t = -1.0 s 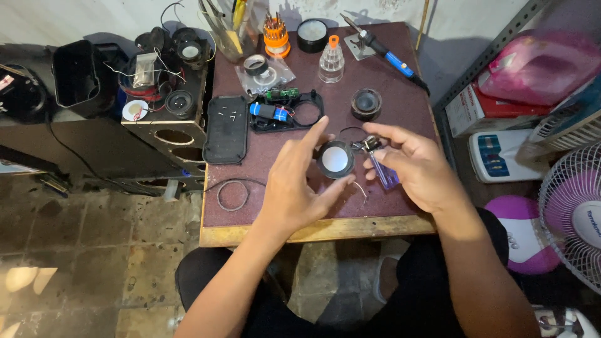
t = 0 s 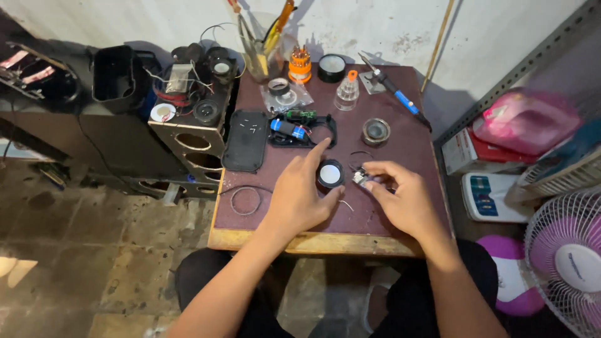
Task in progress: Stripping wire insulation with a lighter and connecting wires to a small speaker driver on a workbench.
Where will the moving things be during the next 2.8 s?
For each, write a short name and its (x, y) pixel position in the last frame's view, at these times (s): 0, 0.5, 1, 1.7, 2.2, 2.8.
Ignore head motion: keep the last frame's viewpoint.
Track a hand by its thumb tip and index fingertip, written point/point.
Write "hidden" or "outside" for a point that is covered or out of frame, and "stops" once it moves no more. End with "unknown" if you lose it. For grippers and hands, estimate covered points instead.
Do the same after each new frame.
small black speaker driver with white center: (330, 174) (329, 165) (289, 150) (322, 170) (328, 168) (328, 168)
purple lighter: (370, 179) (375, 172) (402, 174) (390, 167) (416, 176) (403, 180)
thin black wire loop: (360, 161) (360, 161) (360, 161) (368, 156) (372, 173) (366, 182)
left hand: (338, 193)/(325, 140) (342, 179)/(321, 132) (309, 159)/(268, 119) (332, 185)/(319, 141) (342, 171)/(345, 150) (353, 179)/(359, 189)
right hand: (369, 184)/(364, 165) (376, 175)/(374, 153) (405, 158)/(389, 152) (369, 169)/(370, 162) (395, 172)/(388, 173) (380, 178)/(371, 172)

